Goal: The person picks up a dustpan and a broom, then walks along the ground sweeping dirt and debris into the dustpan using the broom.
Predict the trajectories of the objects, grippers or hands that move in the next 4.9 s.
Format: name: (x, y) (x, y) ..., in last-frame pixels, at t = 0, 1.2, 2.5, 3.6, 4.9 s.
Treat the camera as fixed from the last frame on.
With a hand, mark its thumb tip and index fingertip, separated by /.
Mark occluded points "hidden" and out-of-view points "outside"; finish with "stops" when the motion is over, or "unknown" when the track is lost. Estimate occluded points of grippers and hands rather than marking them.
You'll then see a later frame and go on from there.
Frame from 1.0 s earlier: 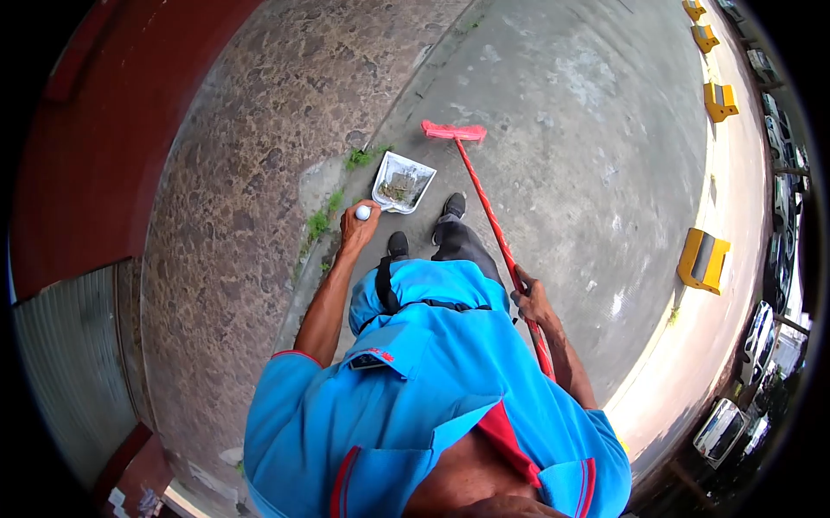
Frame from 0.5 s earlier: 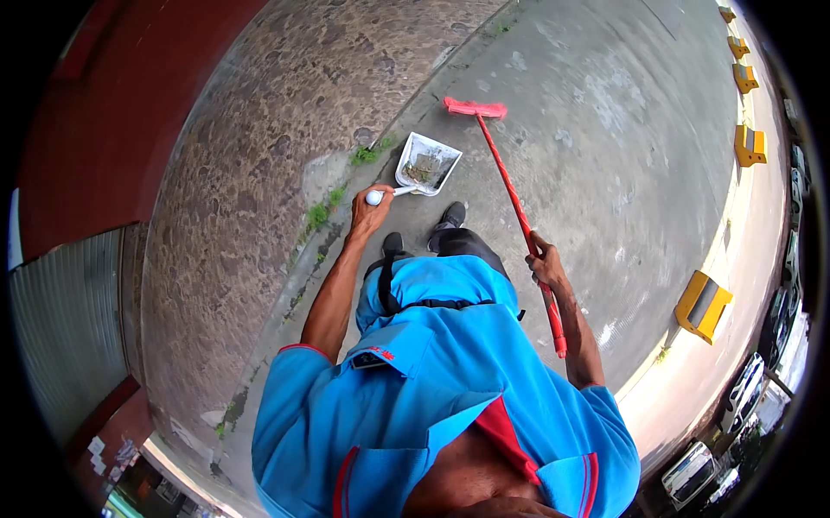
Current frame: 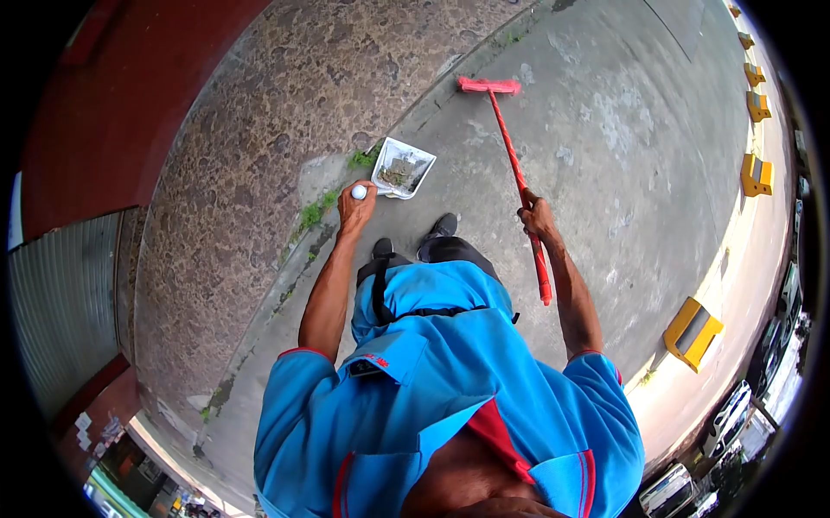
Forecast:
red broom: (516, 171) (485, 189) (514, 177) (474, 206) (485, 200)
left hand: (372, 187)/(372, 188) (374, 181)/(374, 181) (373, 181)/(374, 183) (379, 183)/(377, 182) (367, 206)/(366, 205)
right hand: (523, 213)/(524, 194) (513, 248)/(505, 218) (531, 234)/(527, 207) (517, 263)/(502, 234) (516, 255)/(506, 224)

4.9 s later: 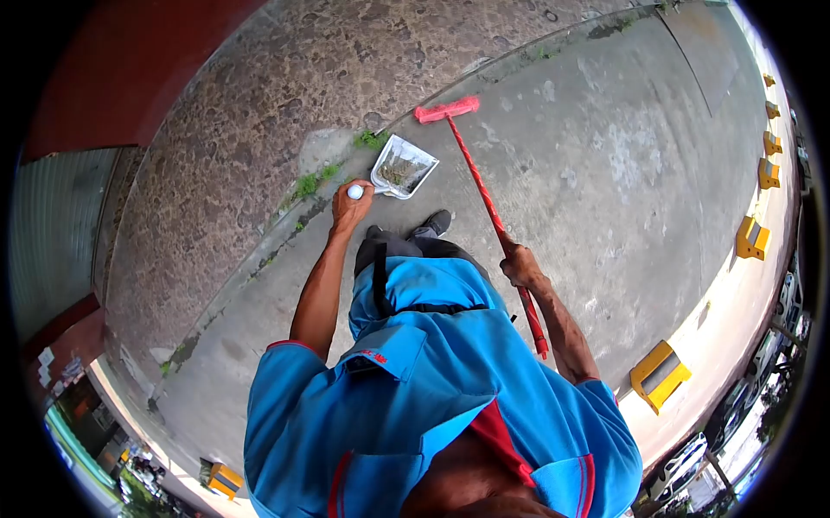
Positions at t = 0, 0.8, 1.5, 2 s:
white long-handled dustpan: (402, 168) (395, 175) (390, 178) (387, 180)
red broom: (488, 203) (470, 212) (468, 217) (471, 211)
right hand: (508, 263)/(504, 231) (503, 275)/(494, 243) (504, 286)/(494, 254) (504, 283)/(495, 251)

